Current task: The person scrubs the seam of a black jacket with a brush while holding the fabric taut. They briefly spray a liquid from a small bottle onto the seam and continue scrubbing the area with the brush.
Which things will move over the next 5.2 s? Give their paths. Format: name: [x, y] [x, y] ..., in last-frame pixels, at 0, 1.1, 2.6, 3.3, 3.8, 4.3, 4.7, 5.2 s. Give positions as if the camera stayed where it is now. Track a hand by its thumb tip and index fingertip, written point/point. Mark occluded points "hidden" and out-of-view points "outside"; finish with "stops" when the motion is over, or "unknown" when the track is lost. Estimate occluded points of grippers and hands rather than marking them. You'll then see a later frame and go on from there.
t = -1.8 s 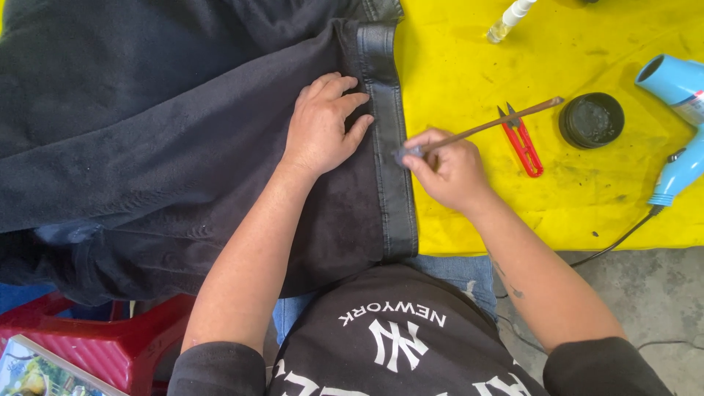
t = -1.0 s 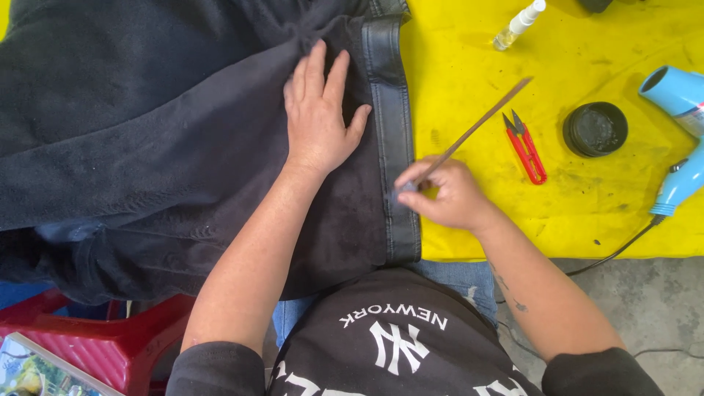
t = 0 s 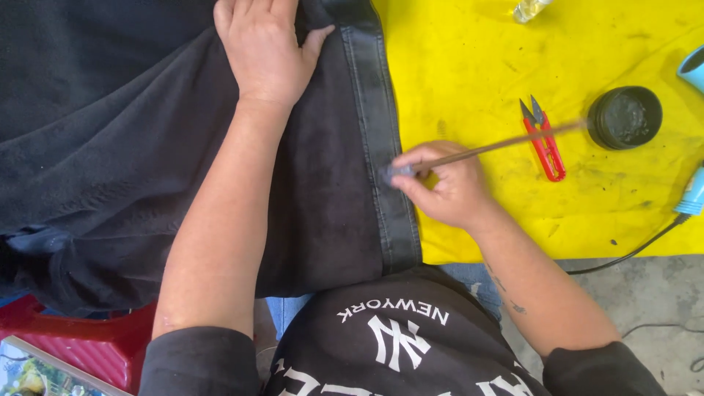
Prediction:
long wooden brush with blue cloth tip: [486, 148] [462, 121] [511, 157] [478, 235] [482, 200] [496, 110] [461, 122] [478, 77]
black jacket with leather trim: [187, 93] [167, 129] stops
left hand: [325, 22]/outside [360, 136]/[367, 107] [357, 132]/[365, 108] [357, 133]/[363, 108] [356, 134]/[361, 109] [367, 141]/[362, 112] [368, 150]/[367, 120] [363, 148]/[358, 124]
right hand: [391, 179]/[392, 169] [387, 169]/[385, 155] [406, 171]/[410, 156] [398, 227]/[397, 215] [399, 199]/[398, 188] [394, 144]/[393, 130] [383, 98]/[384, 87] [387, 123]/[385, 89]

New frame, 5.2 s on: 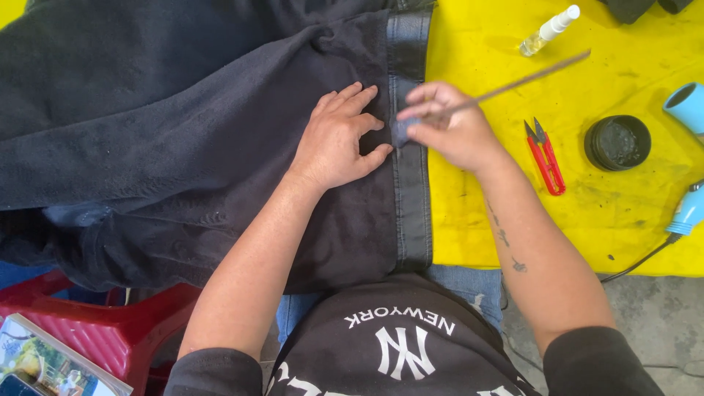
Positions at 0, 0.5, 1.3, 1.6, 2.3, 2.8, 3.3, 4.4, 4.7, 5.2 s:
long wooden brush with blue cloth tip: [493, 93] [481, 89] [483, 95] [480, 133] [513, 151] [509, 147] [494, 97] [493, 92] [462, 90] [479, 112]
left hand: [385, 151]/[382, 129] [384, 149]/[380, 130] [381, 144]/[380, 129] [381, 144]/[380, 129] [381, 142]/[387, 121] [381, 143]/[388, 122] [389, 174]/[398, 152] [385, 139]/[388, 113] [386, 141]/[394, 107] [377, 133]/[392, 113]
right hand: [409, 130]/[409, 100] [402, 127]/[406, 118] [403, 125]/[406, 114] [405, 174]/[407, 169] [419, 180]/[422, 176] [428, 181]/[428, 174] [417, 106]/[423, 97] [410, 117]/[411, 102] [407, 156]/[401, 145] [402, 149]/[397, 140]

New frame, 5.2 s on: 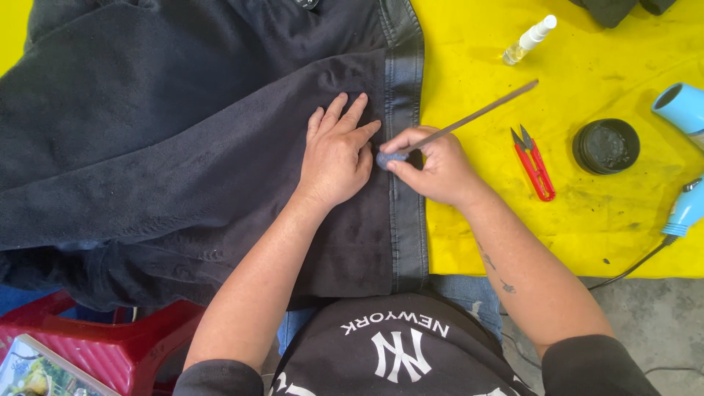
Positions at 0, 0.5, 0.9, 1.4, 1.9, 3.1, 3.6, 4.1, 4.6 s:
long wooden brush with blue cloth tip: [459, 123] [455, 125] [449, 103] [413, 160] [476, 181] [441, 133] [439, 118] [447, 103] [448, 124]
left hand: [363, 146]/[377, 126] [363, 143]/[377, 122] [364, 144]/[377, 123] [365, 144]/[377, 122] [374, 148]/[377, 124] [377, 151]/[384, 129] [373, 148]/[385, 130] stops
right hand: [386, 162]/[381, 153] [390, 151]/[388, 138] [399, 173]/[390, 163] [383, 165]/[378, 153] [390, 196]/[389, 184] [396, 161]/[396, 147] [391, 165]/[393, 150] [394, 162]/[395, 145] [396, 168]/[394, 153]

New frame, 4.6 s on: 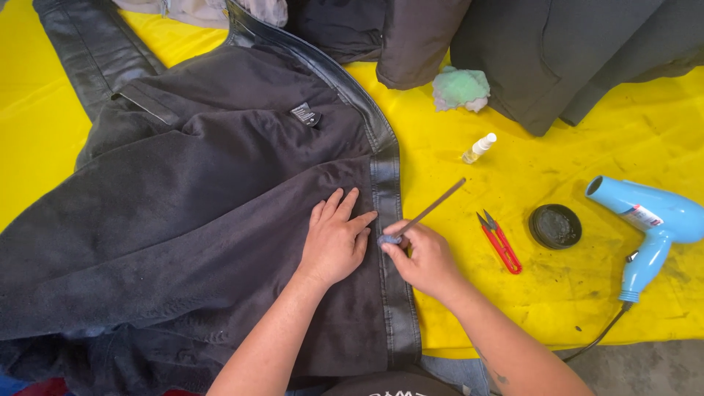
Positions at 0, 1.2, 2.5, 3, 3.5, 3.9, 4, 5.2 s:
long wooden brush with blue cloth tip: [425, 212] [437, 222] [439, 211] [442, 193] [442, 190] [425, 195] [428, 196] [436, 209]
black jacket with leather trim: [222, 235] [222, 235] [222, 235] [222, 235] [222, 235] [228, 227] [227, 226] [229, 211]
left hand: [364, 231]/[374, 217] [372, 236]/[373, 217] [375, 241]/[373, 218] [373, 240]/[373, 218] [373, 240]/[372, 219] [333, 157]/[326, 134] [331, 156]/[313, 125] [374, 170]/[374, 153]
right hand: [384, 249]/[383, 236] [395, 248]/[393, 238] [393, 249]/[390, 238] [394, 222]/[389, 211] [388, 226]/[384, 214] [384, 244]/[381, 232] [384, 243]/[381, 232] [390, 236]/[386, 225]

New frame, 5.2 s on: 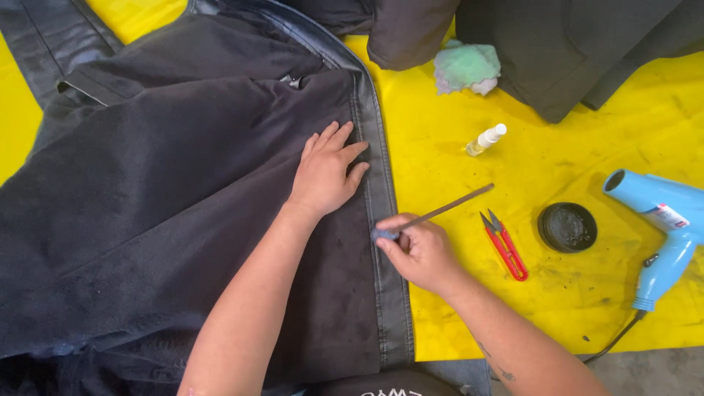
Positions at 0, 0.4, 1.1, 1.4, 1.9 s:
long wooden brush with blue cloth tip: [435, 212] [457, 161] [454, 171] [453, 166] [428, 166]
left hand: [365, 165]/[365, 144] [367, 192]/[363, 162] [367, 193]/[361, 165] [365, 191]/[360, 166] [354, 189]/[354, 179]
right hand: [382, 242]/[378, 229] [389, 188]/[390, 177] [394, 198]/[391, 187] [395, 204]/[393, 189] [383, 219]/[378, 214]

